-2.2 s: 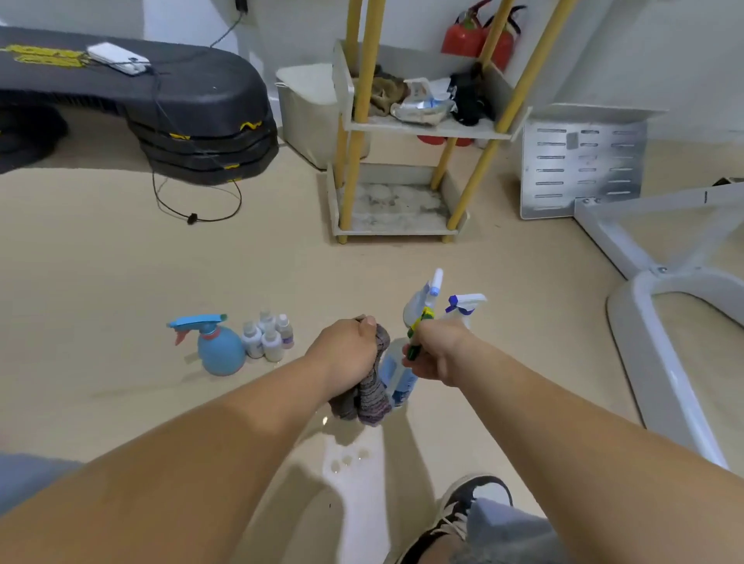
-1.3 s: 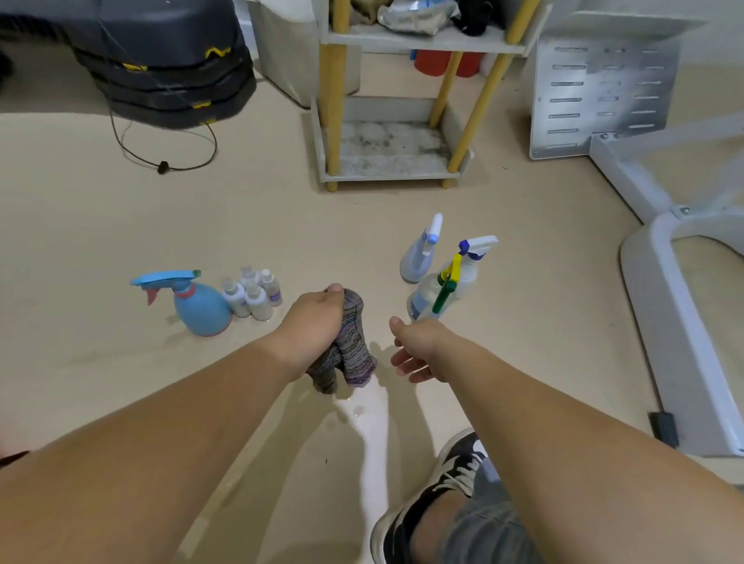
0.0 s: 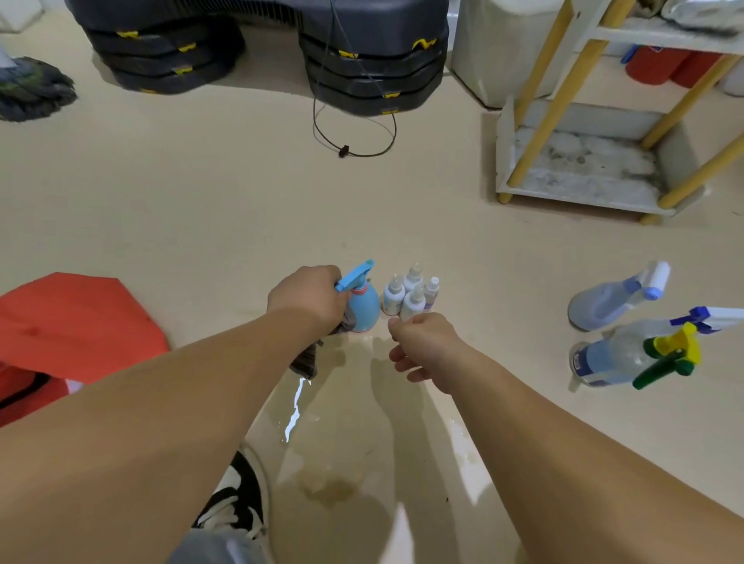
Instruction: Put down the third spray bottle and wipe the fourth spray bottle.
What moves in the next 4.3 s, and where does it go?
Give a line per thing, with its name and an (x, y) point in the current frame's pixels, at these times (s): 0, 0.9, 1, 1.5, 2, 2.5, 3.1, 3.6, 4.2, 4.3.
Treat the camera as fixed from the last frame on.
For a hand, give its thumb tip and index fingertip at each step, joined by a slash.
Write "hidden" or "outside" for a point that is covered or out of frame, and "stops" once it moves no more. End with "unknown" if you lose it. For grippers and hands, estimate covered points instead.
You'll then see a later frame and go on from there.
blue and pink spray bottle: (363, 303) (462, 285) (485, 284) (537, 249) (564, 342) (584, 345) (567, 320) (602, 357) (641, 368) (639, 385)
grey knitted cloth: (307, 358) (310, 387) (297, 367) (440, 203) (736, 121) outside (439, 200) (596, 357) (485, 283) (455, 333)
left hand: (337, 285)/(331, 293) (428, 332)/(388, 251) (424, 244)/(386, 227) outside/(449, 116) outside outside (417, 4)/(460, 88) outside/(621, 217) (565, 70)/(562, 163) (569, 145)/(541, 222)
right hand: (394, 321)/(395, 339) (491, 196)/(490, 192) (532, 187)/(521, 177) (580, 201)/(559, 178) (585, 228)/(554, 214) (599, 211)/(573, 223) (585, 234)/(550, 223) (566, 230)/(592, 232) (582, 224)/(640, 234) (550, 251)/(608, 252)

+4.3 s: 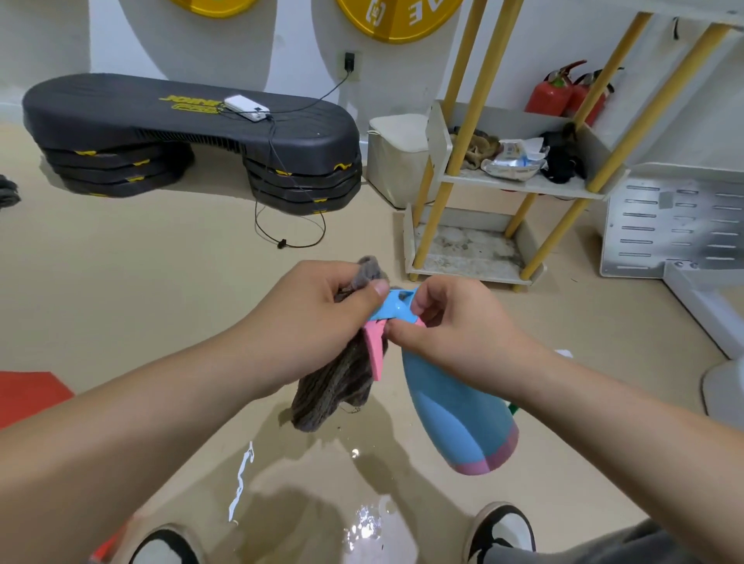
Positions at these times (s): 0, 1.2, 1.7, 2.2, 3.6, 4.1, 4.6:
blue and pink spray bottle: (451, 398) (448, 406) (463, 411) (448, 411) (406, 357) (400, 380) (403, 382)
grey knitted cloth: (336, 374) (359, 353) (316, 330) (330, 380) (411, 270) (412, 305) (410, 299)
left hand: (379, 279)/(376, 312) (393, 279)/(395, 281) (338, 233)/(357, 254) (380, 262)/(397, 281) (415, 270)/(441, 316) (402, 299)/(404, 316) (400, 305)/(406, 311)
right hand: (386, 326)/(416, 324) (386, 309)/(397, 335) (398, 306)/(406, 343) (382, 314)/(393, 346) (422, 279)/(412, 294) (410, 267)/(394, 281) (414, 265)/(399, 269)

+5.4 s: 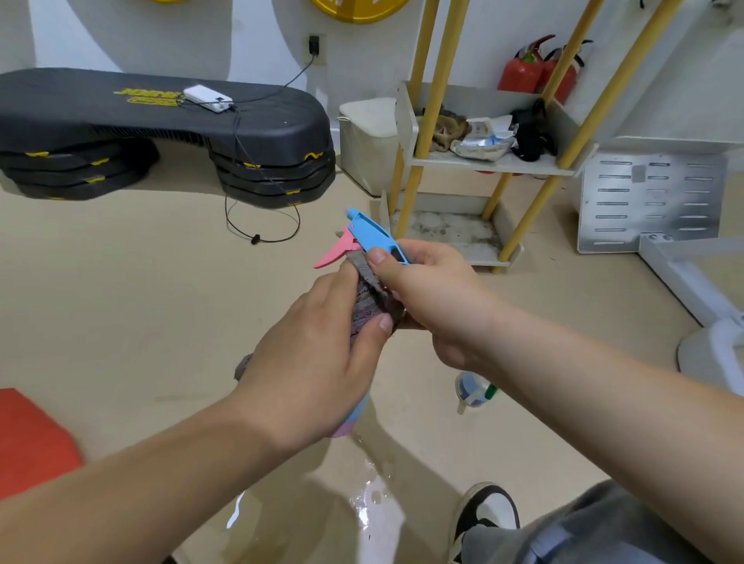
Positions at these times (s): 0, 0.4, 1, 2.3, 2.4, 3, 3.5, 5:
blue and pink spray bottle: (371, 238) (355, 324) (374, 324) (348, 375) (340, 365) (351, 386) (312, 371) (354, 360)
grey knitted cloth: (370, 297) (302, 424) (349, 300) (368, 292) (278, 427) (358, 298) (375, 339) (346, 301)
left hand: (381, 315)/(379, 285) (333, 309)/(353, 335) (366, 308)/(372, 293) (360, 291)/(376, 306) (350, 296)/(360, 323) (372, 312)/(368, 314) (345, 262)/(375, 305) (367, 306)/(364, 307)
right hand: (372, 254)/(358, 265) (397, 238)/(384, 251) (405, 242)/(393, 255) (373, 273)/(356, 283) (373, 272)/(359, 285) (359, 269)/(351, 295) (370, 263)/(354, 284) (384, 255)/(379, 293)

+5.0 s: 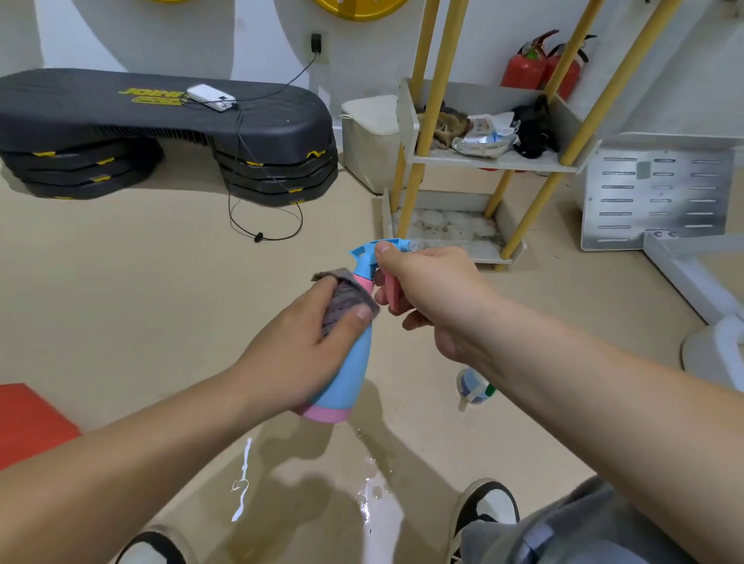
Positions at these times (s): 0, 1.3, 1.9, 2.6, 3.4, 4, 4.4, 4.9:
blue and pink spray bottle: (352, 355) (357, 330) (346, 367) (321, 359) (339, 331) (367, 342) (344, 317) (357, 279)
grey knitted cloth: (344, 297) (348, 280) (354, 276) (330, 268) (304, 311) (371, 278) (278, 396) (279, 371)
left hand: (365, 302)/(362, 303) (350, 283)/(363, 279) (365, 297)/(365, 255) (334, 261)/(340, 285) (322, 264)/(348, 281) (372, 298)/(372, 293) (327, 255)/(348, 291) (309, 255)/(336, 267)
right hand: (382, 252)/(378, 289) (404, 225)/(387, 262) (381, 227)/(388, 288) (351, 230)/(359, 288) (369, 236)/(385, 252) (367, 233)/(373, 259) (373, 223)/(378, 248) (409, 198)/(408, 220)

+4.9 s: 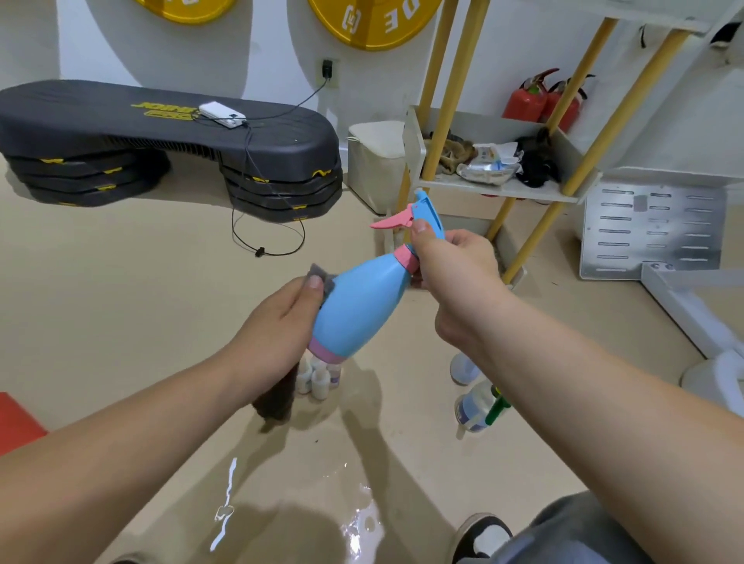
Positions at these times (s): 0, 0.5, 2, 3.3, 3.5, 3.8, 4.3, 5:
blue and pink spray bottle: (363, 300) (371, 324) (385, 240) (351, 296) (359, 318) (333, 341) (329, 365) (353, 355)
grey knitted cloth: (279, 393) (368, 279) (361, 292) (321, 353) (282, 284) (271, 285) (320, 270) (300, 343)
left hand: (316, 274)/(342, 287) (362, 306)/(375, 259) (384, 308)/(370, 254) (310, 271)/(330, 289) (335, 295)/(333, 294) (329, 278)/(347, 284) (351, 259)/(354, 281) (328, 251)/(345, 271)
right hand: (418, 222)/(416, 243) (394, 235)/(395, 254) (373, 251)/(373, 269) (410, 250)/(406, 262) (385, 268)/(385, 280) (374, 266)/(371, 281) (365, 277)/(364, 291) (372, 283)/(357, 292)

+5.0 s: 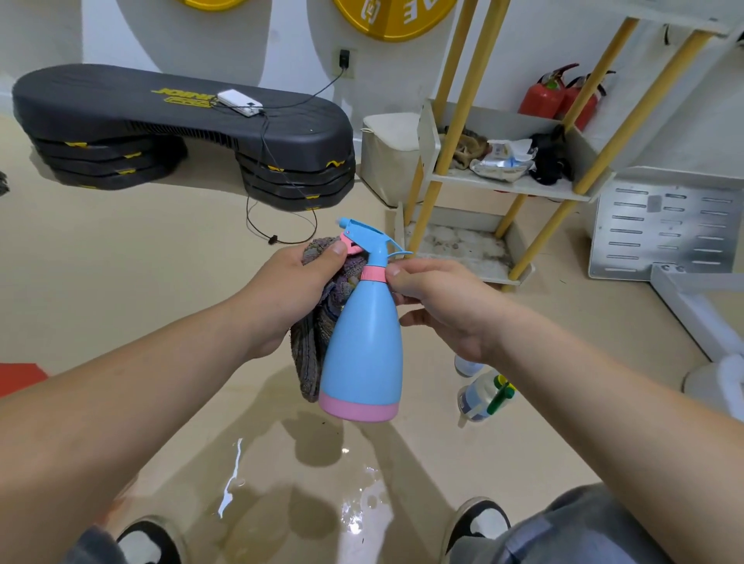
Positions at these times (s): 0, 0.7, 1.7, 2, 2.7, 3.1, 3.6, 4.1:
blue and pink spray bottle: (365, 340) (371, 354) (327, 353) (344, 362) (340, 364) (343, 344) (334, 357) (361, 378)
grey knitted cloth: (316, 326) (379, 244) (384, 322) (389, 320) (339, 332) (293, 384) (344, 281) (375, 333)
left hand: (345, 241)/(360, 260) (385, 255)/(400, 265) (358, 268)/(381, 279) (378, 284)/(373, 300) (373, 278)/(377, 307) (330, 285)/(332, 331) (376, 291)/(375, 291) (390, 283)/(404, 280)
right hand: (385, 273)/(371, 280) (384, 271)/(384, 289) (389, 266)/(384, 291) (388, 265)/(395, 296) (385, 275)/(389, 289) (396, 269)/(396, 284) (381, 268)/(383, 294) (394, 278)/(401, 300)

